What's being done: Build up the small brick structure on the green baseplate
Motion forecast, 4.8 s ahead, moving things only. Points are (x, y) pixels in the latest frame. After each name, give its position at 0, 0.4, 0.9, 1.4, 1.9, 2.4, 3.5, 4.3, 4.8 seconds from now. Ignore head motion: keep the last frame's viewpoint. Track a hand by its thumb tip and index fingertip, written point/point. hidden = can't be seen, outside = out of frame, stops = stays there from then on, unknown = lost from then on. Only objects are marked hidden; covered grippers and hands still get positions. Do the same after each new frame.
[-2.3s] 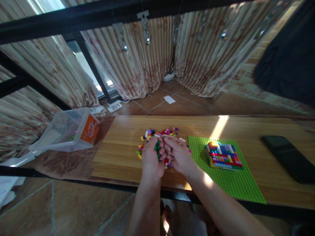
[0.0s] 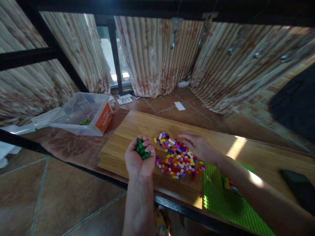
handful of dark green bricks: (142, 149) (144, 149) (147, 148) (151, 147) (154, 147) (157, 146) (177, 151) (174, 151) (173, 151)
left hand: (140, 141)/(139, 138) (143, 139)/(142, 137) (146, 139)/(146, 137) (150, 139)/(150, 136) (152, 138)/(153, 135) (157, 137)/(156, 133) (177, 142)/(178, 138) (173, 141)/(176, 139) (171, 141)/(176, 138)
right hand: (184, 140)/(177, 137) (194, 147)/(190, 147) (190, 150)/(186, 147) (190, 150)/(186, 149) (187, 150)/(185, 149) (197, 147)/(192, 147) (247, 168)/(239, 166) (239, 168)/(236, 166) (235, 168)/(231, 165)

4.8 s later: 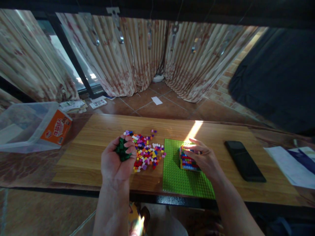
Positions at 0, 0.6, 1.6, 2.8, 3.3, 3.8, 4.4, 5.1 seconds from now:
handful of dark green bricks: (122, 150) (121, 151) (101, 152) (99, 152) (104, 151) (104, 150) (103, 150) (80, 158)
left hand: (122, 141)/(122, 137) (121, 140)/(121, 137) (100, 142)/(96, 141) (99, 142)/(95, 142) (104, 141)/(101, 139) (105, 141)/(101, 138) (103, 141)/(100, 139) (78, 149)/(73, 149)
right hand: (185, 151)/(184, 149) (184, 153)/(183, 146) (136, 142)/(133, 141) (136, 140)/(132, 142) (192, 157)/(190, 156) (187, 154)/(185, 154) (189, 157)/(184, 157) (130, 147)/(126, 147)

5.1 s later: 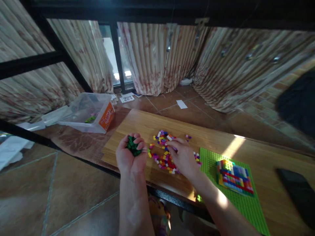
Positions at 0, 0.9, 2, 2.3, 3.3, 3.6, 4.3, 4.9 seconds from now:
handful of dark green bricks: (133, 146) (134, 146) (143, 142) (146, 142) (146, 141) (146, 142) (144, 143) (127, 148)
left hand: (131, 138)/(130, 137) (133, 137)/(132, 136) (143, 137)/(141, 132) (147, 139)/(143, 132) (146, 138)/(143, 132) (146, 139)/(143, 132) (142, 135)/(140, 133) (124, 138)/(123, 138)
right hand: (169, 146)/(164, 145) (163, 143)/(162, 142) (257, 181)/(253, 175) (257, 172)/(251, 167) (252, 191)/(247, 186) (253, 191)/(246, 186) (250, 193)/(248, 185) (158, 152)/(154, 153)

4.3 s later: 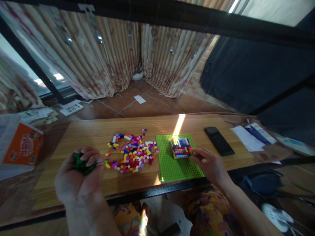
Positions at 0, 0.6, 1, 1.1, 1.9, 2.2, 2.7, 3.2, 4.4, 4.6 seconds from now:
handful of dark green bricks: (83, 163) (58, 181) (59, 179) (61, 178) (73, 168) (74, 167) (77, 165) (83, 163) (73, 169) (73, 169)
pile of multicolored bricks: (132, 153) (132, 153) (132, 153) (132, 153) (132, 153) (132, 153) (132, 153) (132, 153) (126, 158) (131, 155)
left hand: (77, 155)/(73, 154) (51, 171)/(45, 172) (53, 169)/(47, 170) (55, 169)/(49, 169) (67, 161)/(63, 159) (69, 165)/(65, 157) (71, 164)/(68, 156) (77, 160)/(74, 153) (68, 161)/(64, 160) (68, 161)/(63, 160)
right hand: (191, 156)/(190, 152) (111, 162)/(108, 165) (105, 163)/(105, 166) (106, 163)/(105, 164) (201, 151)/(201, 149) (194, 154)/(193, 153) (194, 153)/(193, 152) (193, 152)/(193, 152) (125, 146)/(121, 140) (141, 143)/(139, 136)

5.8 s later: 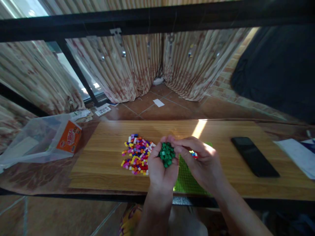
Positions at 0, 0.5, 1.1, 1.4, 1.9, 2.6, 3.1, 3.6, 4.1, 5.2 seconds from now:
handful of dark green bricks: (167, 154) (185, 158) (179, 153) (169, 151) (176, 159) (177, 158) (178, 159) (178, 158) (178, 158) (184, 160)
small dark green brick: hidden hidden (203, 136) (210, 138) (198, 143) (195, 143) (197, 144) (199, 145) (197, 145) hidden
left hand: (161, 144)/(163, 140) (182, 146)/(186, 139) (171, 143)/(175, 138) (163, 143)/(166, 138) (172, 148)/(175, 146) (172, 147)/(177, 147) (173, 148)/(178, 147) (173, 148)/(177, 147) (173, 147)/(178, 147) (180, 148)/(184, 146)
right hand: (180, 149)/(173, 145) (190, 153)/(184, 147) (205, 136)/(202, 137) (210, 137)/(206, 133) (202, 144)/(195, 142) (199, 144)/(192, 142) (201, 145)/(194, 145) (202, 145)/(197, 146) (199, 145)/(195, 146) (198, 150)/(190, 146)

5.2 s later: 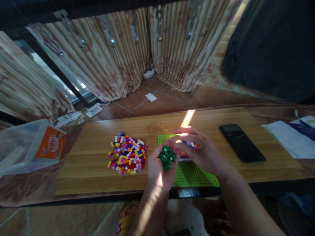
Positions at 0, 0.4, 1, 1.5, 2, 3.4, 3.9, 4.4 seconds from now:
handful of dark green bricks: (167, 157) (168, 160) (164, 157) (163, 156) (163, 157) (162, 156) stops
small dark green brick: hidden hidden (191, 132) (184, 137) (183, 137) hidden hidden hidden
left hand: (163, 145)/(167, 142) (165, 146)/(169, 145) (161, 145)/(164, 144) (161, 145)/(164, 145) (161, 145)/(164, 145) (157, 145)/(163, 140) (156, 144)/(161, 139) (156, 144)/(160, 140)
right hand: (178, 145)/(171, 142) (169, 152)/(165, 151) (192, 134)/(188, 134) (186, 139)/(182, 138) (187, 139)/(182, 137) (172, 159)/(168, 157) (169, 155)/(165, 157) (168, 154)/(162, 153)

